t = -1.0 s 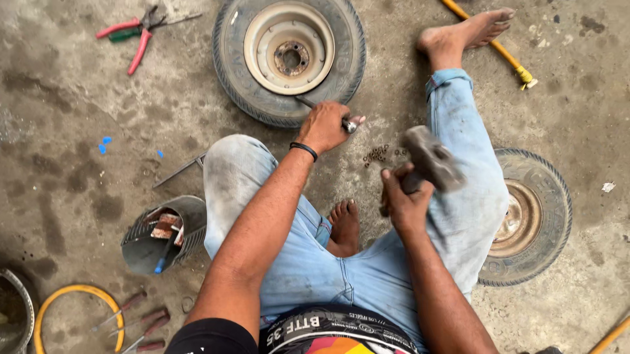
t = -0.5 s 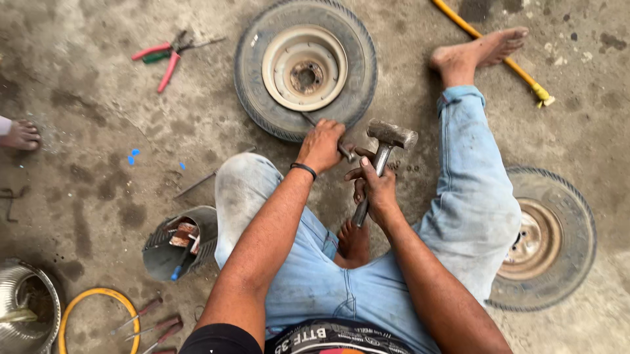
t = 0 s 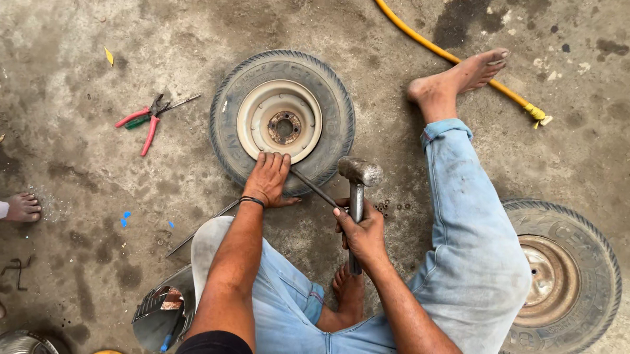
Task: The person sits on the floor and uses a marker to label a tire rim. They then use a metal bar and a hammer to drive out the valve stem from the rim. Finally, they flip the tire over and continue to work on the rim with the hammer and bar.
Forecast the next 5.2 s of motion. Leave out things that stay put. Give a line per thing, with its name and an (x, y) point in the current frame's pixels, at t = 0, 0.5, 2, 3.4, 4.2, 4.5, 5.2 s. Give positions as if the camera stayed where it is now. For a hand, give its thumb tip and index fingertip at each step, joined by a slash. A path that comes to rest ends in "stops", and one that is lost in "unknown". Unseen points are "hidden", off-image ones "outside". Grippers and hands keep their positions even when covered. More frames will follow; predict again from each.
worn grey tire: (282, 123) (300, 105) (309, 112) (309, 112) (323, 115) (355, 168) (308, 172)
beige metal rim half: (280, 122) (300, 104) (310, 109) (310, 109) (320, 109) (315, 130) (306, 178)
steel-handled hammer: (357, 197) (379, 178) (367, 266) (371, 214) (410, 234) (419, 239) (365, 216)
flat-tipped metal bar: (317, 191) (363, 149) (328, 157) (265, 214) stops
left hand: (309, 198)/(296, 148) (371, 146)/(337, 117) (334, 176)/(327, 180) outside (338, 190)/(345, 135) (325, 160)/(327, 150) (217, 178)/(245, 162)
right hand: (337, 211)/(340, 203) (355, 192)/(363, 186) (344, 245)/(351, 237) (353, 219)/(358, 225) (378, 235)/(378, 248) (388, 238)/(388, 248) (354, 226)/(352, 234)

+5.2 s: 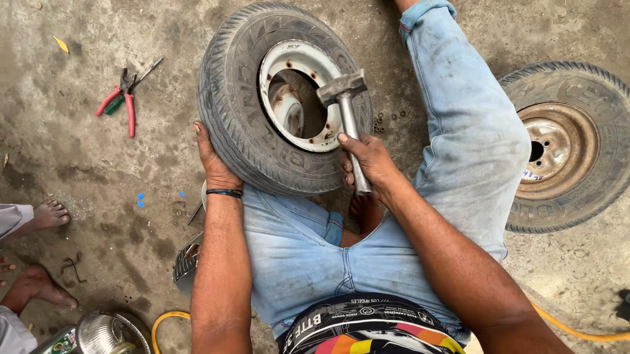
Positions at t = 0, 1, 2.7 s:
worn grey tire: (285, 98) (268, 94) (299, 45)
beige metal rim half: (285, 106) (284, 90) (334, 156)
steel-handled hammer: (348, 116) (343, 98) (343, 98)
left hand: (189, 125)/(216, 106) (198, 118)/(217, 106) (344, 208)/(351, 193)
right hand: (342, 134)/(344, 144) (235, 176)/(236, 113) outside

